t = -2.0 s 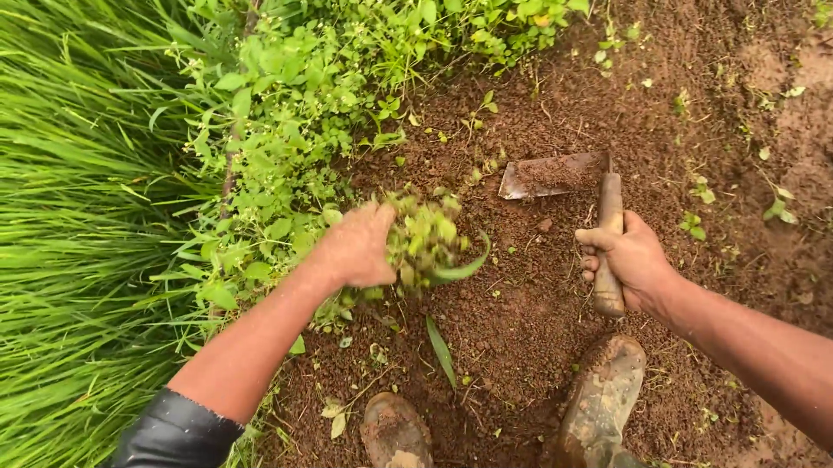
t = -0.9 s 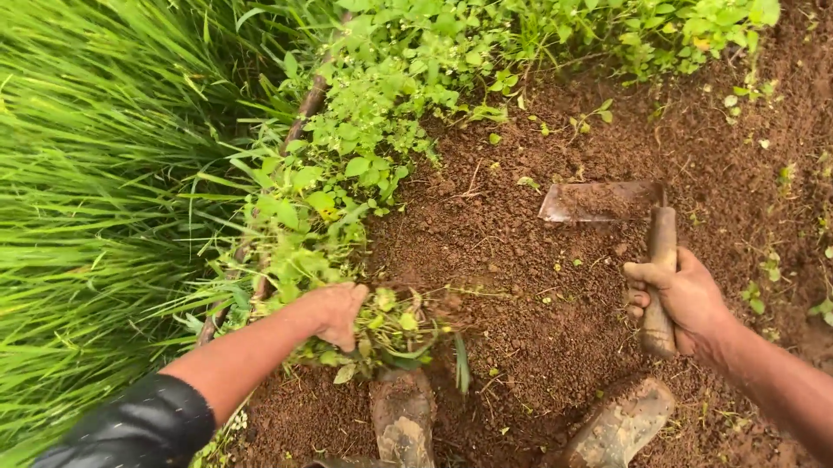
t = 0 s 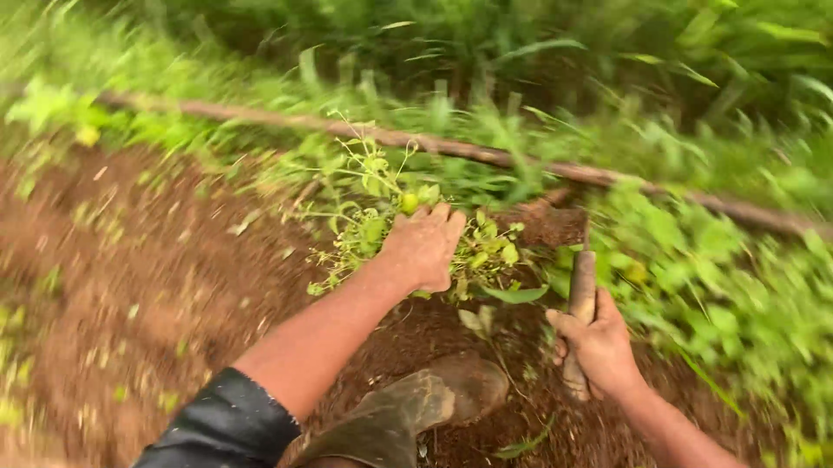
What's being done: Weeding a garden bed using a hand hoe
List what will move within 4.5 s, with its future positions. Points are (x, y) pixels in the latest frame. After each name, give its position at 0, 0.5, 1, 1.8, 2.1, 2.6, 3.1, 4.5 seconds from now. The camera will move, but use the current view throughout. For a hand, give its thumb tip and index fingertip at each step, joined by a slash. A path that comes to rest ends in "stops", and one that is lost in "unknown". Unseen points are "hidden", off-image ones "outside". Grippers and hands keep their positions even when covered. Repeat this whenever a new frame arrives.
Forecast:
hand hoe with wooden handle: (579, 266) (287, 239) (426, 225) outside outside outside outside outside
bunch of leafy weeds: (423, 241) (101, 303) hidden hidden hidden hidden hidden hidden
bunch of leafy weeds and grass: hidden hidden hidden hidden (828, 386) (822, 343) outside (791, 342)
left hand: (435, 277)/(454, 232) (129, 314)/(65, 286) (301, 248)/(291, 224) (672, 428)/(695, 433) (758, 433)/outside (738, 361)/(715, 348) (815, 405)/outside (781, 335)/outside
right hand: (550, 313)/(568, 288) (284, 293)/(297, 261) (412, 278)/(427, 260) outside outside outside outside (775, 431)/(767, 443)

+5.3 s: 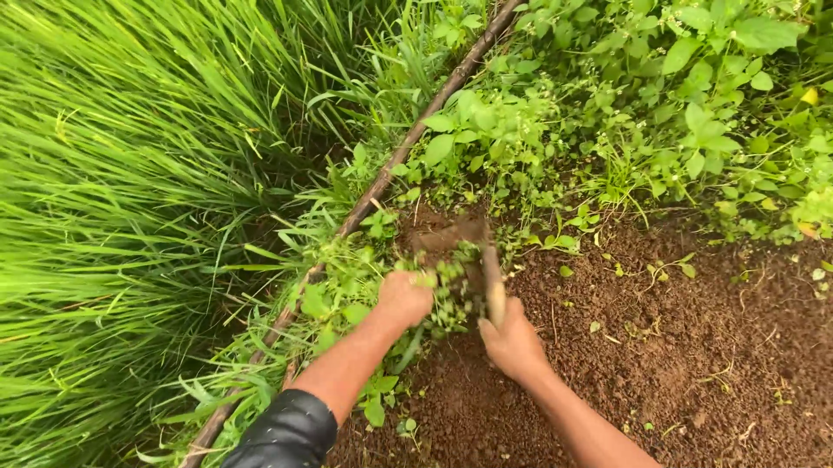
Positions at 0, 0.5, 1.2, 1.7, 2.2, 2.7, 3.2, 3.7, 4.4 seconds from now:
hand hoe with wooden handle: (488, 260) (497, 286) (591, 301) (570, 315) (493, 253) (500, 262) (474, 276) (449, 307) (409, 344)
bunch of leafy weeds and grass: (416, 283) (421, 327) (454, 341) (435, 369) (416, 346) (381, 346) (362, 326) (351, 332) (353, 355)
left hand: (420, 291)/(418, 303) (425, 338)/(439, 310) (444, 344)/(445, 350) (444, 355)/(427, 351) (413, 354)/(429, 336) (394, 373)/(396, 359) (371, 346)/(390, 298) (374, 351)/(391, 306) (358, 347)/(351, 348)
right hand: (478, 326)/(496, 317) (498, 358)/(510, 337) (559, 366)/(578, 366) (553, 383)/(568, 372) (478, 298)/(491, 288) (474, 326)/(500, 316) (464, 339)/(480, 329) (454, 370)/(463, 354) (410, 406)/(424, 387)

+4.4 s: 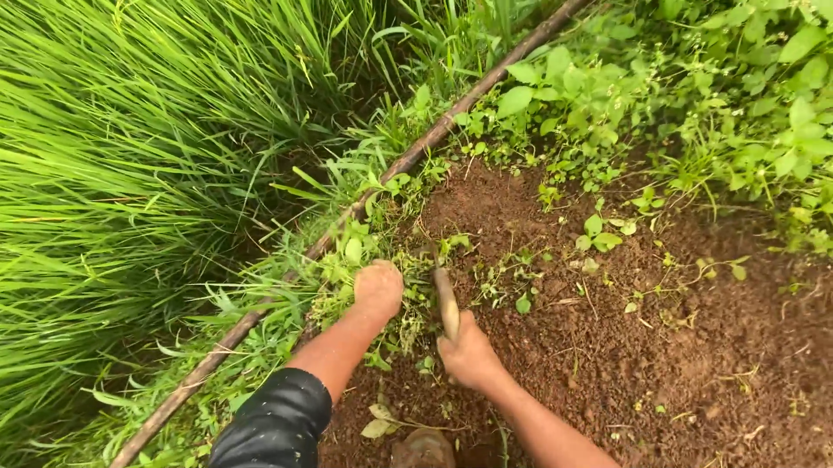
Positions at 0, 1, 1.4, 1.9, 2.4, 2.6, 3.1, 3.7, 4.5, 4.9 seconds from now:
hand hoe with wooden handle: (444, 286) (421, 275) (441, 292) (438, 301) (457, 320) (496, 359) (622, 289) (651, 305) (720, 314) (814, 292)
bunch of leafy weeds and grass: (384, 289) (369, 321) (379, 353) (371, 352) (381, 326) (398, 358) (429, 293) (388, 299) (491, 344) (533, 296)
left hand: (390, 283)/(382, 282) (380, 328)/(374, 332) (390, 388)/(387, 398) (372, 384)/(381, 393) (387, 348)/(394, 300) (405, 378)/(405, 368) (434, 325)/(446, 314) (395, 341)/(442, 298) (497, 373)/(522, 368) (510, 310)/(535, 280)
right hand: (437, 342)/(450, 329) (427, 328)/(437, 314) (448, 356)/(459, 342) (445, 366)/(456, 348) (459, 387)/(470, 369) (520, 439)/(523, 417) (589, 371)/(608, 348) (607, 361)/(623, 353) (667, 362)/(683, 356) (750, 374)/(775, 368)

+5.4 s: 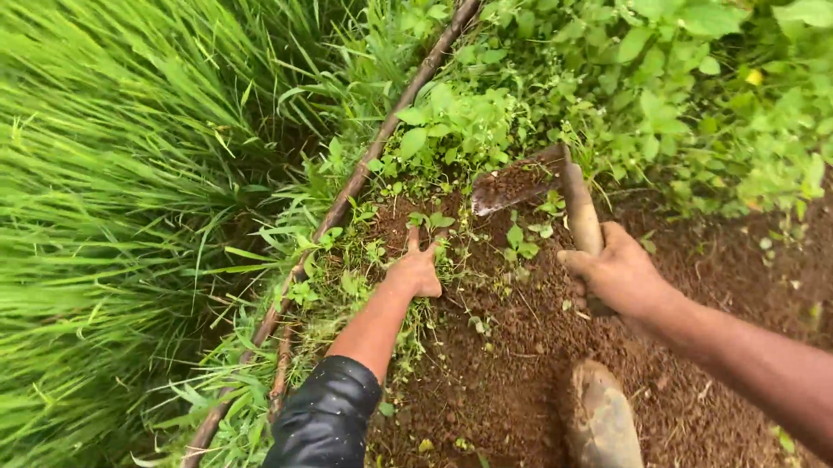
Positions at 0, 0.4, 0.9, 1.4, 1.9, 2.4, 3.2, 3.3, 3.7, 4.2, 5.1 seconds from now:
hand hoe with wooden handle: (573, 192) (508, 191) (433, 219) (380, 353) (359, 339) (344, 428) (307, 419) (302, 434) (305, 422) (354, 379) (289, 410)
bunch of leafy weeds and grass: (410, 279) (403, 314) outside outside outside outside outside outside outside outside outside
left hand: (425, 291)/(439, 247) (419, 320)/(436, 301) outside/(371, 435) outside/(328, 454) outside outside/(316, 415) outside/(318, 465) outside outside outside outside/(243, 463)
right hand: (566, 262)/(580, 243) (512, 237)/(522, 231) (448, 260)/(461, 240) (395, 403)/(404, 383) (357, 387)/(369, 367) outside/(369, 449) (315, 460)/(329, 438) outside/(325, 452) (321, 462)/(331, 433) (376, 433)/(381, 408) (294, 453)/(306, 434)

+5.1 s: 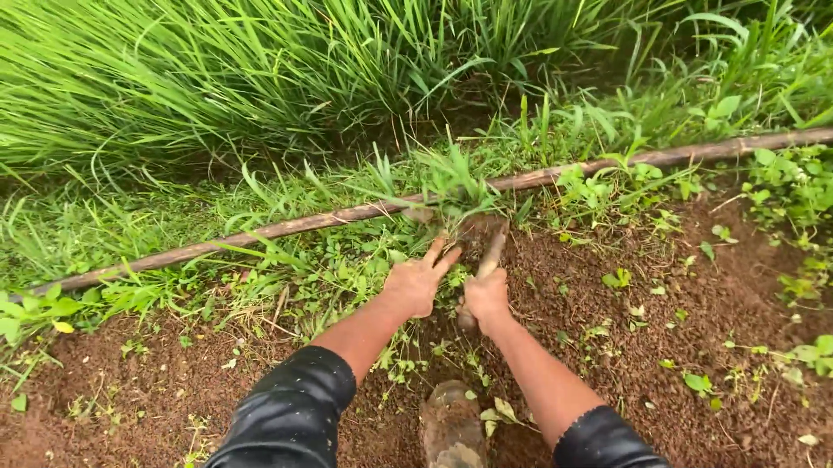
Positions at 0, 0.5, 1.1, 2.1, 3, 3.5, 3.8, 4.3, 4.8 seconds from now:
hand hoe with wooden handle: (492, 252) (547, 288) (534, 282) (746, 345) (829, 269) (781, 258) (811, 253) (748, 234) (661, 230)
bunch of leafy weeds and grass: (397, 299) (389, 326) (386, 352) (514, 383) (559, 379) (555, 385) (562, 386) stops
left hand: (414, 296)/(455, 252) (389, 322)/(394, 328) (395, 345)/(424, 329) (526, 406)/(551, 409) (597, 403)/(610, 353) (605, 403)/(607, 349) (607, 400)/(613, 349) (604, 401)/(614, 348) (611, 388)/(623, 347)
right hand: (469, 282)/(481, 279) (527, 328)/(531, 328) (507, 319)/(515, 310) (717, 377)/(711, 378) (776, 308)/(769, 311) (742, 290)/(738, 279) (761, 284)/(758, 282) (702, 261)/(699, 254) (631, 260)/(627, 258)

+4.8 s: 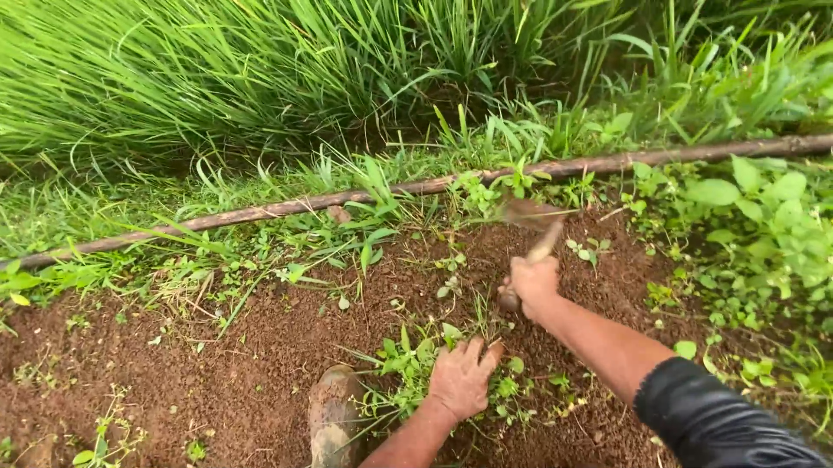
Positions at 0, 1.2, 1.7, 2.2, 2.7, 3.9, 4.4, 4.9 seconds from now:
hand hoe with wooden handle: (544, 238) (442, 227) (437, 238) (459, 258) (542, 301) (578, 282) (606, 307) (646, 267)
bunch of leafy weeds and grass: (440, 377) (386, 369) (390, 371) (396, 369) (402, 353) (411, 372) (436, 360) (371, 332)
left hand: (484, 384)/(498, 345) (401, 370)/(418, 337) (416, 368)/(423, 337) (418, 363)/(429, 331) (427, 355)/(459, 298) (445, 390)/(463, 355) (452, 365)/(460, 327) (388, 345)/(387, 324)
right hand: (516, 265)/(515, 263) (422, 246)/(432, 246) (427, 275)/(425, 274) (453, 297)/(456, 303) (554, 363)/(561, 350) (572, 341)/(588, 332) (577, 345)/(571, 347) (597, 294)/(607, 285)

